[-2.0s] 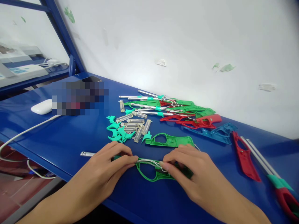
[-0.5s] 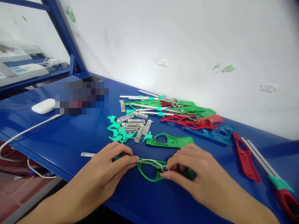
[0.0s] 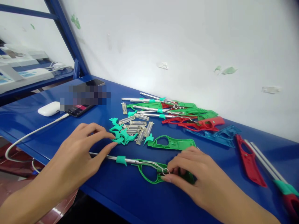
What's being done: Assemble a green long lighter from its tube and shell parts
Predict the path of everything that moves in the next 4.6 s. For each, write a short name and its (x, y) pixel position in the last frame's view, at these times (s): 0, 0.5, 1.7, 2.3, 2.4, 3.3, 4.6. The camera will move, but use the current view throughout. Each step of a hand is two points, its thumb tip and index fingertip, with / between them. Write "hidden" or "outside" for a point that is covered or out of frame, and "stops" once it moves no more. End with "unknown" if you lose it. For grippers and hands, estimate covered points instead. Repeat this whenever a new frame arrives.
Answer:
green lighter shell half: (161, 173) (162, 174) (162, 173) (163, 174) (163, 175) (162, 180) (161, 180)
teal plastic trigger: (119, 141) (120, 144) (140, 166) (153, 171) (154, 171) (155, 176) (154, 178)
left hand: (117, 142)/(116, 139) (118, 142)/(118, 143) (135, 166)/(142, 160) (136, 160)/(154, 167) (137, 161)/(155, 168) (133, 165)/(154, 173) (133, 167)/(151, 175)
right hand: (163, 175)/(169, 177) (163, 175)/(168, 177) (164, 173)/(166, 175) (163, 173)/(167, 176) (163, 174)/(167, 177) (164, 182)/(167, 184) (162, 180)/(164, 182)

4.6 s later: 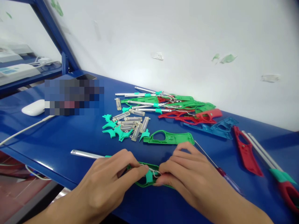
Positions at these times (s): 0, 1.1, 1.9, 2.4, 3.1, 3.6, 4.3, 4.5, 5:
green lighter shell half: (156, 177) (159, 180) (158, 181) (159, 181) (159, 183) (159, 185) stops
metal tube with teal collar and wires: (107, 157) (109, 155) (107, 157) (112, 156) stops
teal plastic trigger: (149, 176) (150, 174) (149, 179) (149, 180) (149, 181) (149, 181) (149, 181) (149, 182) (148, 184)
left hand: (127, 166)/(147, 173) (121, 164)/(147, 168) (125, 167)/(146, 174) (122, 169)/(147, 175) (120, 170)/(147, 176) (121, 169)/(145, 178) (124, 172)/(145, 178) (125, 173)/(145, 178) (127, 177)/(144, 180)
right hand: (157, 177)/(161, 178) (159, 180)/(160, 179) (155, 184)/(167, 187) (157, 192)/(167, 189) (158, 186)/(162, 187) (162, 178)/(158, 184) (168, 168)/(158, 179) (169, 167)/(159, 181) (166, 171)/(160, 184)

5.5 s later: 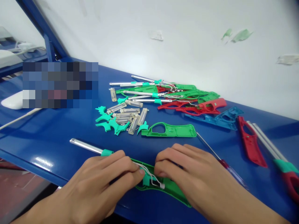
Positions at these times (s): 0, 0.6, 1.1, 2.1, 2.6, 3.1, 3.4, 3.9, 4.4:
left hand: (123, 175)/(142, 177) (120, 185)/(144, 181) (113, 186)/(139, 181) (116, 188)/(140, 182) (116, 188)/(141, 180) (120, 185)/(144, 179) stops
right hand: (166, 164)/(159, 175) (164, 168)/(155, 179) (162, 167)/(157, 180) (165, 167)/(156, 182) (169, 168)/(158, 181) (172, 171)/(157, 180) (176, 177)/(150, 169) (169, 172)/(148, 171) (168, 172)/(149, 175)

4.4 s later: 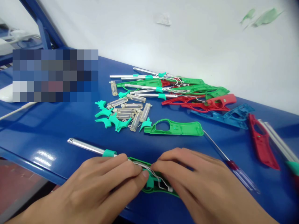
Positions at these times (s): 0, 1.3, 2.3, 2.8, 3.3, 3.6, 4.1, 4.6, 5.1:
green lighter shell half: (161, 182) (166, 183) (167, 183) stops
metal tube with teal collar and wires: (109, 154) (114, 146) (117, 144) (118, 142) stops
teal plastic trigger: (150, 181) (152, 179) (153, 176) stops
left hand: (123, 187)/(146, 181) (138, 176)/(150, 172) (119, 174)/(148, 166) (120, 163)/(152, 158) (122, 161)/(150, 160) (132, 166)/(150, 166) (132, 178)/(149, 172) (137, 175)/(151, 168) (143, 177)/(156, 172)
right hand: (172, 173)/(152, 175) (162, 180)/(158, 190) (168, 183)/(160, 174) (169, 180)/(160, 175) (169, 181)/(159, 176) (169, 182)/(161, 179) (169, 181)/(160, 177) (171, 181)/(162, 176) (169, 183)/(166, 174)

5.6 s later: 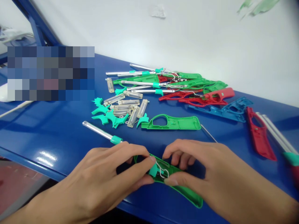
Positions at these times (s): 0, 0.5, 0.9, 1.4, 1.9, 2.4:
green lighter shell half: (166, 174) (168, 162) (169, 160) (167, 158) (165, 159) (164, 162)
teal plastic trigger: (153, 169) (157, 160) (159, 157) (157, 156) (159, 156) (160, 158)
left hand: (142, 173)/(153, 165) (130, 160)/(153, 153) (136, 161)/(155, 154) (136, 162)/(149, 163) (131, 162)/(148, 164) (132, 161)/(147, 168)
right hand: (169, 174)/(164, 165) (173, 162)/(166, 160) (161, 156)/(158, 155) (164, 148)/(160, 157) (162, 150)/(159, 159) (161, 156)/(163, 161)

